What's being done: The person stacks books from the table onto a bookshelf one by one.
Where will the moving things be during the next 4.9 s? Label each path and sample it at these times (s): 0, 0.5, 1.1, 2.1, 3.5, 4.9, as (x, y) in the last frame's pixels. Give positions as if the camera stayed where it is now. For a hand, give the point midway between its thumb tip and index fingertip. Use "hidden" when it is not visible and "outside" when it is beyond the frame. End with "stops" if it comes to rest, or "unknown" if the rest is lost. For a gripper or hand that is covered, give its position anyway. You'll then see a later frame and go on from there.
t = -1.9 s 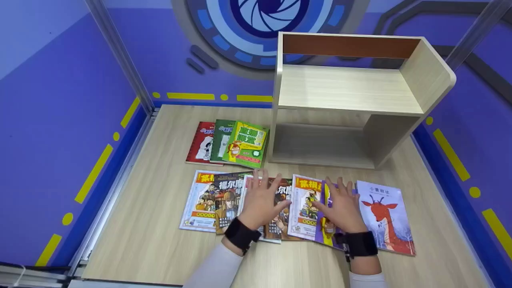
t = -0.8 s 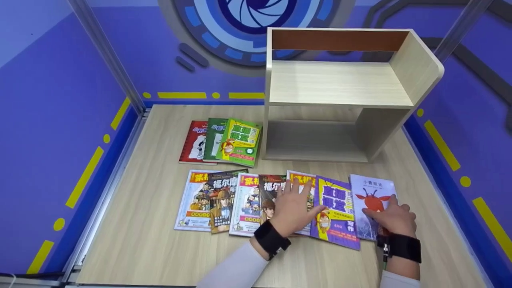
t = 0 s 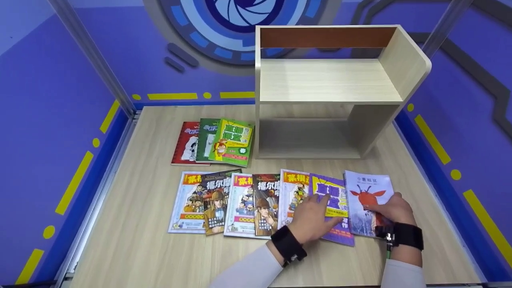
white book with red deer cover: (370, 204) (372, 204) (345, 204) (294, 217) (293, 190) (303, 169)
left hand: (337, 209) (328, 201) (298, 184) (289, 192) (272, 181) (283, 175)
right hand: (381, 205) (390, 198) (360, 193) (298, 197) (320, 189) (332, 180)

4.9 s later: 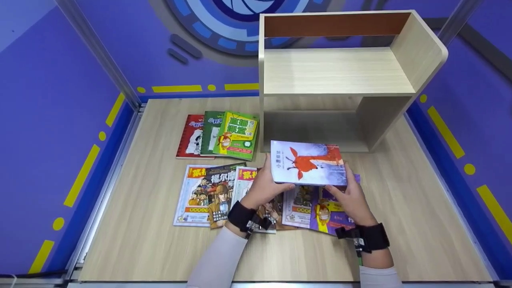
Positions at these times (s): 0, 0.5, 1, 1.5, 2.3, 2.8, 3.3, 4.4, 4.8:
white book with red deer cover: (308, 163) (318, 153) (330, 132) (339, 99) (338, 65) (334, 73) stops
left hand: (287, 169) (289, 160) (295, 142) (304, 110) (307, 76) (318, 92) (298, 161) (304, 185) (318, 194)
right hand: (338, 174) (354, 166) (369, 146) (378, 116) (377, 74) (377, 96) (342, 158) (344, 188) (354, 199)

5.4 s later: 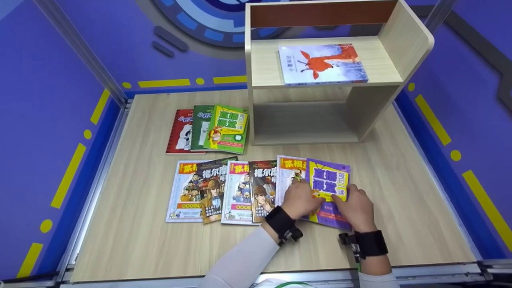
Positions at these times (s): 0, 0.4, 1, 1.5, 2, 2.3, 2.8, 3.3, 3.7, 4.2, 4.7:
purple book with yellow title panel: (328, 194) (328, 193) (314, 182) (302, 182) (301, 183) (303, 189) (291, 193) (295, 177) (295, 166) (300, 162) (307, 150)
left hand: (319, 198) (316, 193) (302, 179) (291, 179) (284, 173) (280, 163) (281, 168) (276, 159) (272, 157) (274, 159) (281, 156)
right hand: (343, 194) (341, 193) (334, 185) (322, 188) (322, 185) (319, 184) (305, 182) (326, 165) (323, 167) (329, 165) (337, 158)

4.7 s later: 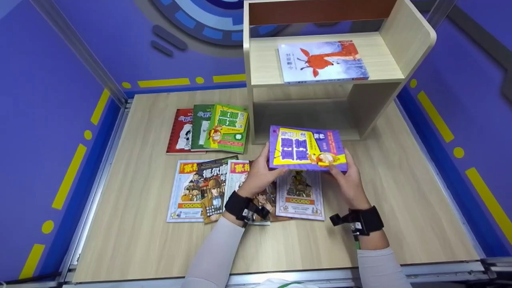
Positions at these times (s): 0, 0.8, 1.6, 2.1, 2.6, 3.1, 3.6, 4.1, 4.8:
purple book with yellow title panel: (307, 149) (310, 135) (307, 115) (305, 123) stops
left hand: (281, 155) (285, 142) (291, 128) (283, 132) (285, 145) (281, 164) (285, 167) (294, 184) (287, 175)
right hand: (338, 157) (341, 145) (333, 126) (340, 131) (329, 145) (322, 169) (327, 168) (329, 168) (331, 169)

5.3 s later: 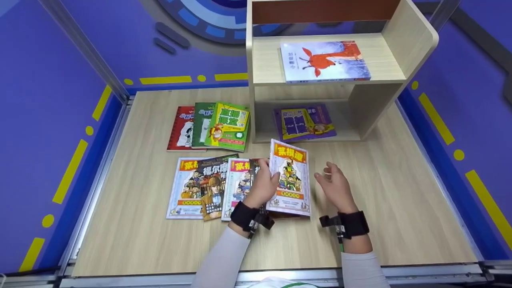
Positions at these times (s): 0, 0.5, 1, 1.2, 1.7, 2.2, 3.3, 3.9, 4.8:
white comic book with orange title banner: (289, 178) (294, 175) (293, 178) (293, 179) (297, 192) (293, 199) (293, 172) (297, 171) (298, 157)
left hand: (278, 170) (280, 170) (278, 173) (279, 172) (274, 163) (283, 171) (269, 163) (272, 167) (269, 155)
right hand: (324, 170) (311, 176) (310, 174) (311, 174) (311, 181) (303, 188) (335, 169) (325, 172) (335, 164)

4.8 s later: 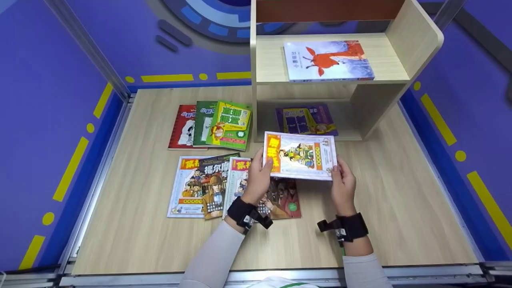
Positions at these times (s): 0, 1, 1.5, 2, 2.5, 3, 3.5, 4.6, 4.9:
white comic book with orange title banner: (300, 156) (302, 151) (305, 138) (308, 119) (305, 123) stops
left hand: (271, 154) (278, 157) (285, 145) (293, 131) (291, 133) (294, 144) (282, 173) (270, 184) (269, 183)
right hand: (338, 164) (332, 162) (333, 148) (334, 128) (338, 133) (326, 143) (309, 170) (309, 177) (305, 178)

